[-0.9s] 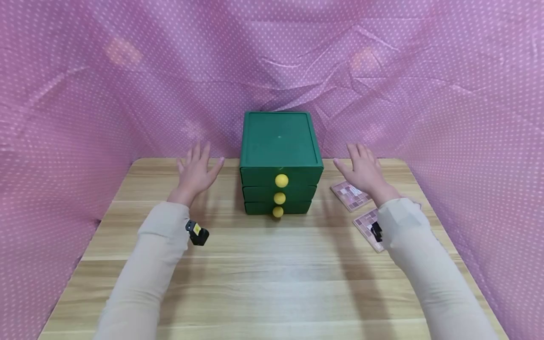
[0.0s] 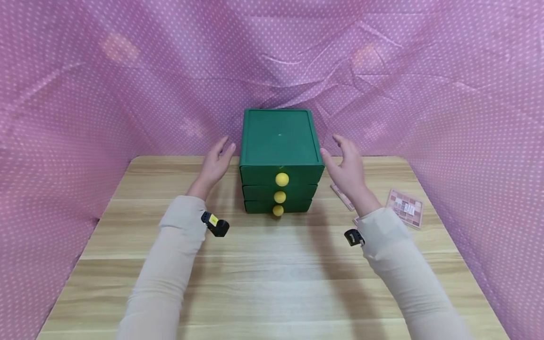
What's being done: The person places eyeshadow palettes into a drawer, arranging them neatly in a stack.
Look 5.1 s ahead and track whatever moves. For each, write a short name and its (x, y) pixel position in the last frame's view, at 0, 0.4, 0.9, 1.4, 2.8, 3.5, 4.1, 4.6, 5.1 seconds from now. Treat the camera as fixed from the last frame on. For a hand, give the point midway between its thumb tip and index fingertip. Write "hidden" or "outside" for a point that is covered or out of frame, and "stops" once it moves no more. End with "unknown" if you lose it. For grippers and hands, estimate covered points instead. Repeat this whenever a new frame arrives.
green plastic drawer with yellow knob: (282, 174) (282, 174) (282, 174) (282, 174) (282, 176) (284, 185) (285, 197) (287, 207) (287, 223)
left hand: (228, 140) (231, 140) (230, 138) (238, 133) (242, 133) stops
right hand: (323, 143) (311, 155) (296, 173) (285, 181) (278, 182) (280, 193) (281, 205) (282, 216) (283, 232)

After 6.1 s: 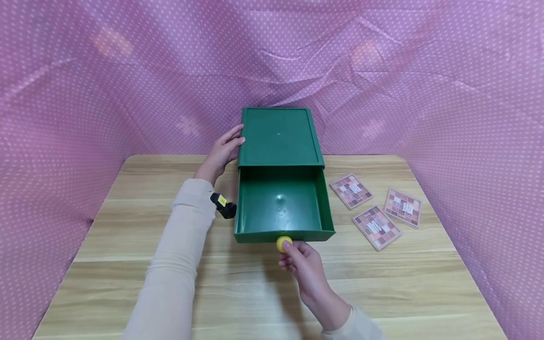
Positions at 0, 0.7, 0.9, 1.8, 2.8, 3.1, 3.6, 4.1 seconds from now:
right hand: (279, 242) (283, 257) (291, 261) (343, 235) (381, 226) (379, 232) (375, 237) (375, 238)

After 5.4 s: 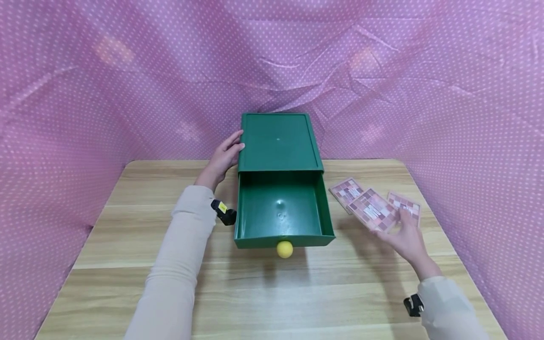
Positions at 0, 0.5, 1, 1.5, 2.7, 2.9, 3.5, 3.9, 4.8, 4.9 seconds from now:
pink square eyeshadow palette: (373, 211) (371, 191) (364, 174) (349, 169) (283, 190) (279, 194) (272, 205) (267, 213) (264, 217) (264, 217)
right hand: (379, 220) (376, 201) (369, 185) (360, 177) (297, 192) (292, 195) (283, 203) (278, 209) (274, 215) (274, 215)

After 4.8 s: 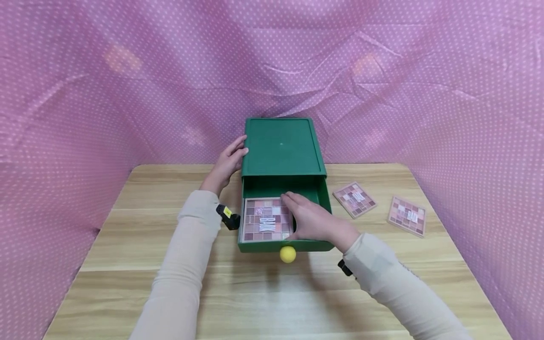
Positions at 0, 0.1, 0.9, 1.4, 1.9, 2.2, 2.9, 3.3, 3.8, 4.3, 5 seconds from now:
right hand: (278, 218) (277, 218) (284, 208) (316, 185) (342, 163) (350, 155) (369, 163) (367, 177) (361, 193) (355, 202) (351, 208)

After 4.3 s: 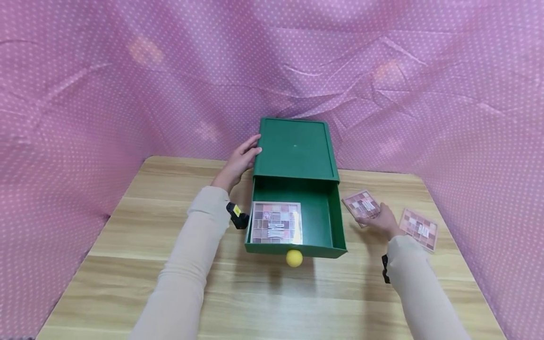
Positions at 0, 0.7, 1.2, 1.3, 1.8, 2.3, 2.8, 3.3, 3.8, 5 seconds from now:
pink square eyeshadow palette: (363, 207) (363, 209) (363, 208) (362, 207) (363, 209) (363, 208) (361, 213) (365, 215) (369, 205) (390, 180)
right hand: (365, 210) (361, 216) (359, 215) (363, 216) (367, 217) (364, 218) (365, 220) (372, 215) (379, 207) (391, 185)

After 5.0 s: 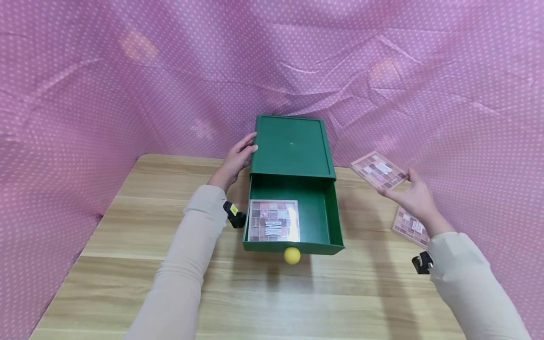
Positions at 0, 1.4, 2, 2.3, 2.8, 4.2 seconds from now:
pink square eyeshadow palette: (379, 172) (336, 171) (311, 195) (302, 206) (294, 213) (281, 219)
right hand: (385, 183) (351, 179) (329, 199) (320, 208) (310, 210) (294, 220)

